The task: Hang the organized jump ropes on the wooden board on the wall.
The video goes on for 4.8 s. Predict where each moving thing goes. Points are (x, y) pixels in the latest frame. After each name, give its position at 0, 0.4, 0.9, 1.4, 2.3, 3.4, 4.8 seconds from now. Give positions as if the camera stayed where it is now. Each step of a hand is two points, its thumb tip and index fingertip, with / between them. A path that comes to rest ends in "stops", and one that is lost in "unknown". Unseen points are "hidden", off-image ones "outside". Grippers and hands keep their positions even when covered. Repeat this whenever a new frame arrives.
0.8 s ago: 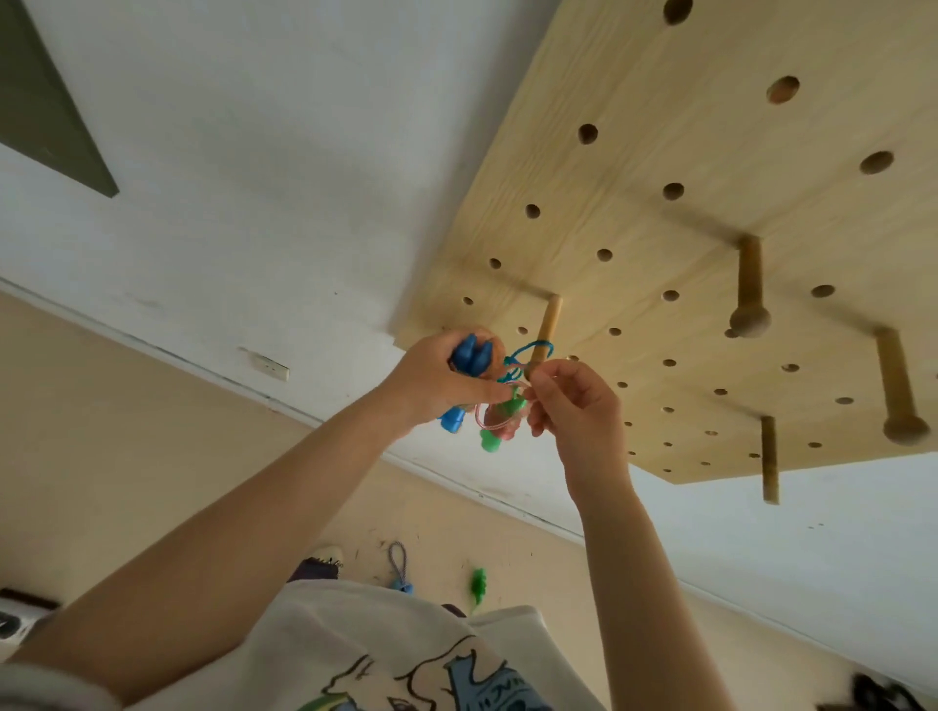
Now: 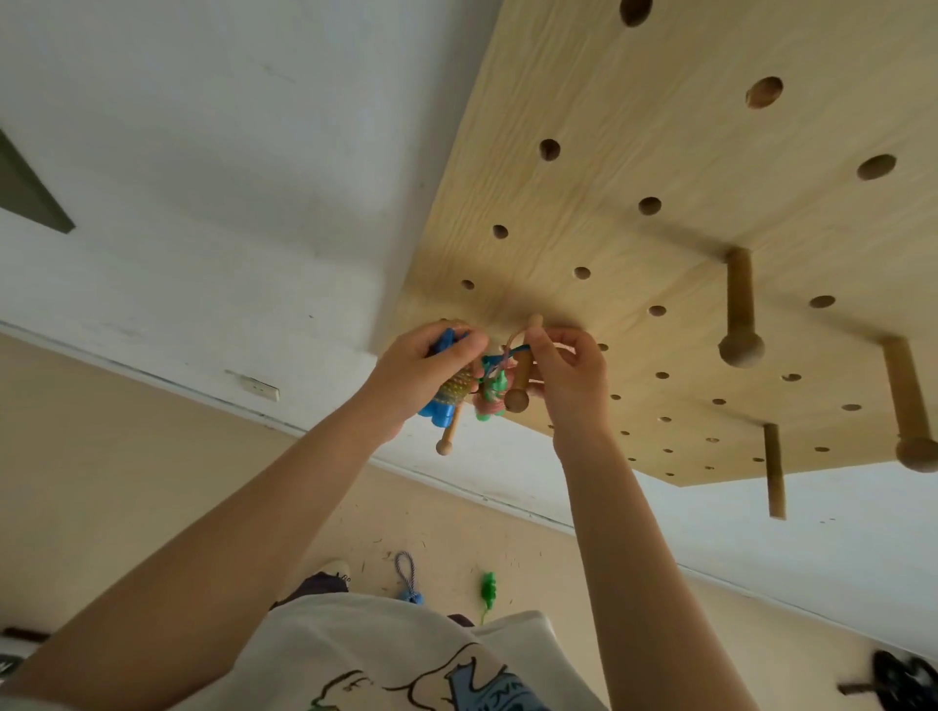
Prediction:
bunch of blue, gold and pink-green jump ropes: (460, 386) (456, 409) (482, 431) (473, 413) (489, 399) hidden (494, 398)
purple-white striped jump rope with blue handles: (412, 595) (412, 595) (412, 595) (412, 595) (412, 595) (403, 615) (528, 640)
green bundled jump rope: (488, 589) (488, 589) (488, 589) (488, 589) (488, 589) (488, 589) (606, 640)
left hand: (489, 342)/(483, 352) (495, 374)/(512, 382) (504, 403)/(507, 412) (504, 377)/(506, 376) (508, 348)/(502, 354) (421, 624)/(409, 587) (615, 648)/(593, 612)
right hand: (533, 320)/(537, 337) (552, 350)/(520, 374) (535, 409)/(520, 419) (532, 385)/(526, 387) (550, 369)/(538, 388) (473, 602)/(495, 607) (667, 660)/(675, 651)

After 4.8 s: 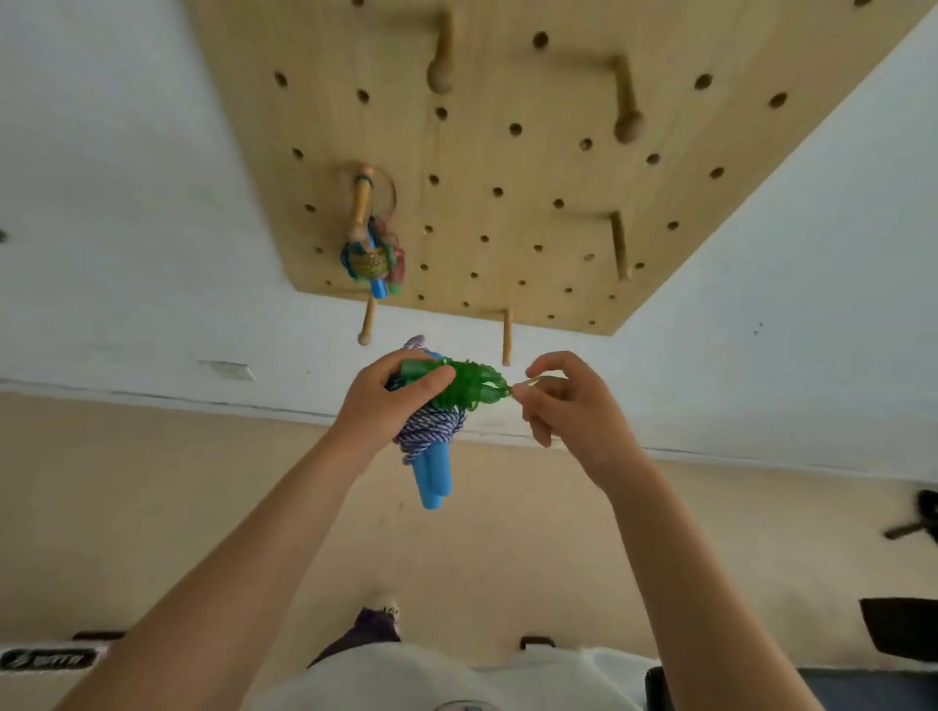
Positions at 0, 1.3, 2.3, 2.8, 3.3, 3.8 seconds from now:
purple-white striped jump rope with blue handles: (428, 428) (347, 107) (319, 176) (339, 176) (440, 162) (410, 179)
green bundled jump rope: (462, 384) (414, 90) (351, 20) stops
left hand: (453, 374)/(446, 365) (405, 80)/(382, 72) (382, 164)/(376, 37) (403, 67)/(397, 78) (433, 57)/(429, 55) (440, 22)/(435, 13)
right hand: (514, 384)/(525, 380) (425, 45)/(422, 39) (404, 35)/(399, 58) (444, 59)/(437, 72) (453, 49)/(453, 70) (451, 20)/(457, 48)

